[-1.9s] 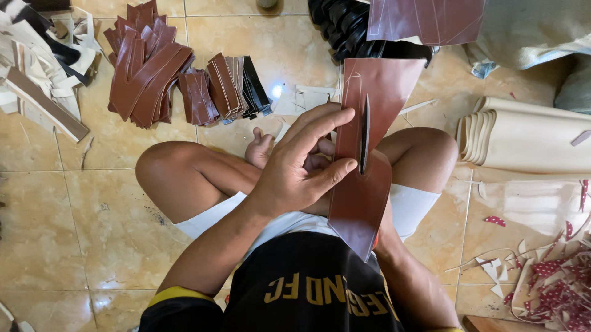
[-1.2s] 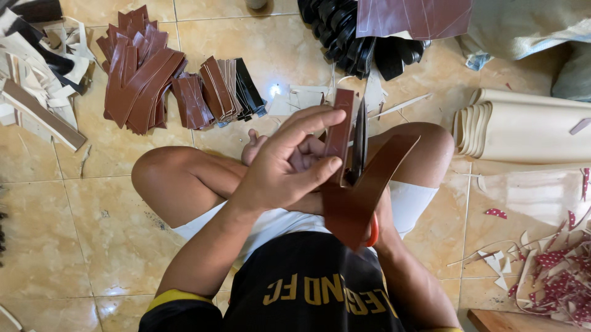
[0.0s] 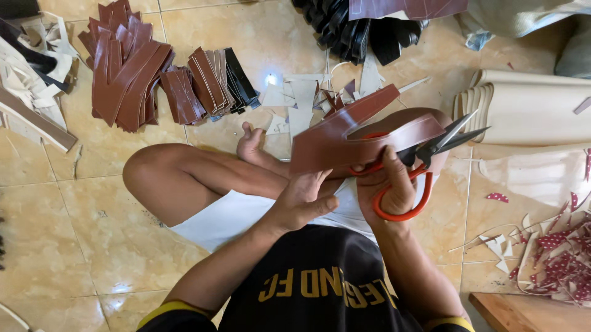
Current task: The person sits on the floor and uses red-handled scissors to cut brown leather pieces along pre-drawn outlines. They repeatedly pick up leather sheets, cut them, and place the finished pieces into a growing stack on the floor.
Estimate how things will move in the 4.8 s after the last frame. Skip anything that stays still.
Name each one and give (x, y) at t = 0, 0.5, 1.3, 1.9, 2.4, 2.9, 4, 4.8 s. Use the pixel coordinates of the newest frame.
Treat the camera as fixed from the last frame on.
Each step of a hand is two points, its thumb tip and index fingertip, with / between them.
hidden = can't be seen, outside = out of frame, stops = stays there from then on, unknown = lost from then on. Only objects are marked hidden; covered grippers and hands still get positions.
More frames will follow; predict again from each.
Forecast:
red-handled scissors: (420, 155) (352, 182) (350, 176) (360, 182) (350, 182) (365, 180) (431, 169) (393, 179)
brown leather V-shaped piece: (346, 143) (293, 80) (315, 94) (314, 98) (281, 101) (135, 62) stops
brown leather sheet with outlines: (406, 7) (406, 7) (406, 7) (406, 7) (406, 7) (406, 7) outside (419, 51)
left hand: (342, 186)/(336, 140) (296, 101)/(298, 92) (315, 114)/(318, 109) (312, 122)/(316, 116) (279, 109)/(284, 97) (151, 95)/(146, 90) outside (345, 87)/(356, 65)
right hand: (390, 156)/(396, 136) (338, 188)/(348, 194) (336, 180)/(343, 191) (347, 186)/(356, 192) (342, 190)/(357, 192) (353, 185)/(367, 193) (420, 165)/(413, 180) (377, 185)/(375, 172)

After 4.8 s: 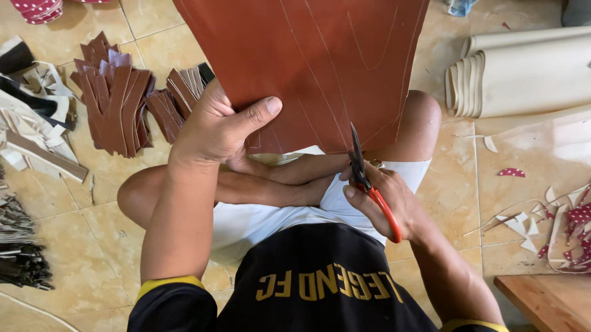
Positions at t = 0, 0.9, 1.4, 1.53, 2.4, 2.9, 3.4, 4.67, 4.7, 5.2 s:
red-handled scissors: (363, 180) (374, 181) (384, 202) (390, 216) (380, 224) (383, 213) (376, 211) (349, 194) (345, 192) (334, 170)
brown leather sheet with outlines: (314, 65) (345, 81) (403, 110) (404, 136) (392, 168) (391, 180) (387, 186) (242, 102) (254, 108) (239, 118)
left hand: (274, 105)/(281, 81) (304, 141)/(316, 115) (341, 143)/(330, 70) (366, 153)/(370, 98) (369, 188)/(376, 152) (375, 181)/(377, 147) (377, 181)/(378, 150) (296, 132)/(292, 114) (298, 132)/(294, 114) (300, 136)/(302, 123)
right hand: (345, 189)/(346, 174) (360, 190)/(367, 190) (375, 210)/(383, 222) (378, 220)/(384, 229) (373, 234)/(374, 242) (372, 225)/(368, 222) (366, 226)/(368, 232) (339, 201)/(340, 191) (333, 200)/(335, 190) (316, 175)/(325, 179)

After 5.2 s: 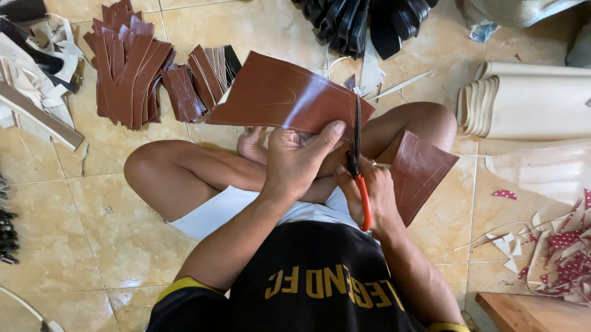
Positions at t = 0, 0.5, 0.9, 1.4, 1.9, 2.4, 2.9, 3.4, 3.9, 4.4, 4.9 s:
red-handled scissors: (356, 166) (359, 178) (379, 175) (442, 134) (356, 195) (340, 183) (343, 184) (348, 175) (346, 163) (343, 170) (360, 211)
brown leather sheet with outlines: (288, 97) (271, 80) (297, 99) (315, 113) (284, 62) (329, 90) (324, 87) (338, 94) (331, 100) (324, 118) (310, 184)
left hand: (338, 126)/(340, 113) (309, 136)/(314, 116) (303, 136)/(308, 115) (294, 162)/(304, 120) (280, 88)/(216, 37) (312, 149)/(312, 79) (314, 138)/(306, 69) (327, 154)/(320, 87) (319, 132)/(308, 76) (289, 124)/(258, 66) (295, 189)/(331, 127)
right hand: (339, 169)/(345, 175) (344, 184)/(346, 190) (353, 185)/(363, 179) (391, 148)/(407, 135) (341, 197)/(343, 211) (327, 195)/(326, 181) (330, 193)/(338, 208) (331, 187)/(334, 188) (329, 187)/(330, 184) (332, 188)/(332, 193) (363, 231)/(362, 232)

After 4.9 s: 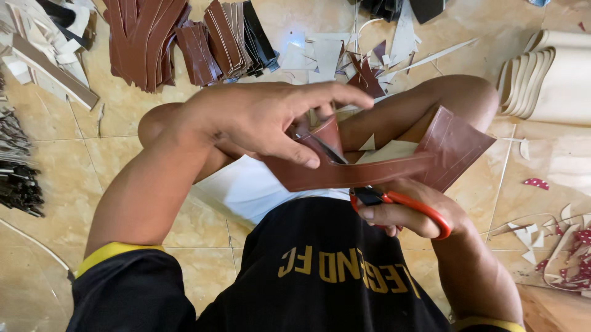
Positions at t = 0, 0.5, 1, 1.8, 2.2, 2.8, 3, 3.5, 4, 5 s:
red-handled scissors: (368, 194) (378, 207) (380, 199) (384, 206) (377, 135) (367, 142) (379, 114) (400, 141) (473, 139) (355, 159)
brown leather sheet with outlines: (319, 161) (375, 149) (381, 122) (372, 104) (374, 116) (363, 136) (372, 140) (340, 139) (387, 121) (329, 56)
left hand: (302, 166)/(346, 102) (325, 177)/(361, 122) (348, 173)/(354, 101) (356, 164)/(342, 86) (359, 136)/(350, 78) (353, 118)/(343, 58) (367, 134)/(361, 76) (329, 109)/(303, 36) (341, 174)/(343, 112) (316, 83)/(309, 60)
right hand: (370, 214)/(368, 216) (388, 237)/(379, 241) (378, 227)/(378, 234) (352, 201)/(351, 203) (348, 164)/(351, 141) (348, 171)/(354, 163) (348, 159)/(358, 114) (387, 162)/(357, 153) (413, 134)/(417, 114) (340, 170)/(349, 180)

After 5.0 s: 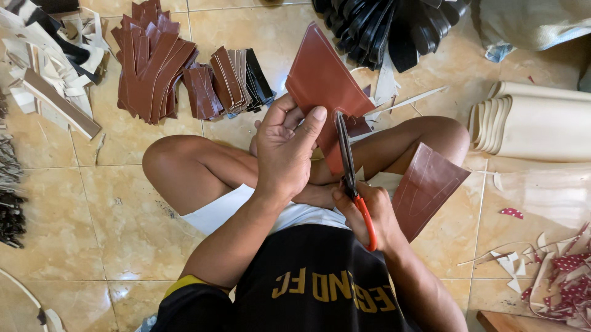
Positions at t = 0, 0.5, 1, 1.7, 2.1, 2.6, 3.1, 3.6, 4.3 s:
red-handled scissors: (351, 183) (353, 183) (362, 186) (368, 188) (370, 190) (371, 192) (376, 195) (486, 209) (523, 157)
brown leather sheet with outlines: (328, 90) (331, 91) (334, 100) (333, 103) (333, 104) (335, 112) (152, 70) (155, 76) (155, 76)
tapered brown leather piece: (427, 186) (427, 186) (427, 186) (427, 186) (427, 186) (427, 186) (427, 186) (427, 186) (430, 159)
left hand: (318, 114)/(311, 94) (322, 115)/(314, 97) (321, 114)/(321, 93) (321, 115)/(322, 96) (320, 119)/(324, 98) (321, 123)/(326, 106) (145, 80)/(148, 77) (334, 153)/(337, 140) (398, 209)/(416, 180)
right hand: (337, 193)/(345, 202) (339, 190)/(346, 200) (350, 198)/(354, 201) (357, 198)/(369, 203) (356, 198)/(373, 206) (360, 196)/(379, 207) (363, 199)/(376, 208) (461, 203)/(471, 211) (481, 157)/(471, 153)

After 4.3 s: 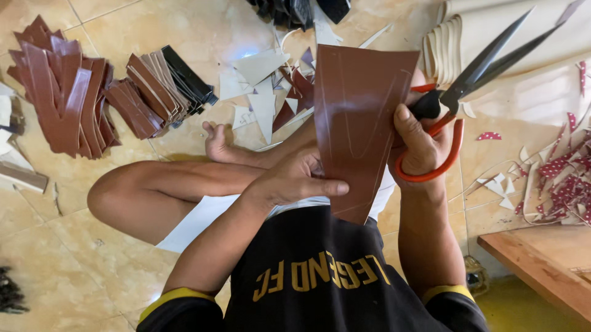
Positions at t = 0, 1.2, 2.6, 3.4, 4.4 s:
red-handled scissors: (447, 100) (327, 156) (319, 156) (324, 135) (352, 171)
tapered brown leather piece: (362, 124) (201, 86) (239, 100) (266, 132) (239, 159)
left hand: (343, 185)/(356, 149) (263, 131)/(248, 102) (267, 144)/(252, 107) (273, 150)/(274, 134) (197, 176)/(221, 126)
right hand: (408, 110)/(399, 108) (311, 160)/(314, 178) (301, 168)/(301, 158) (296, 165)/(298, 145) (344, 185)/(351, 197)

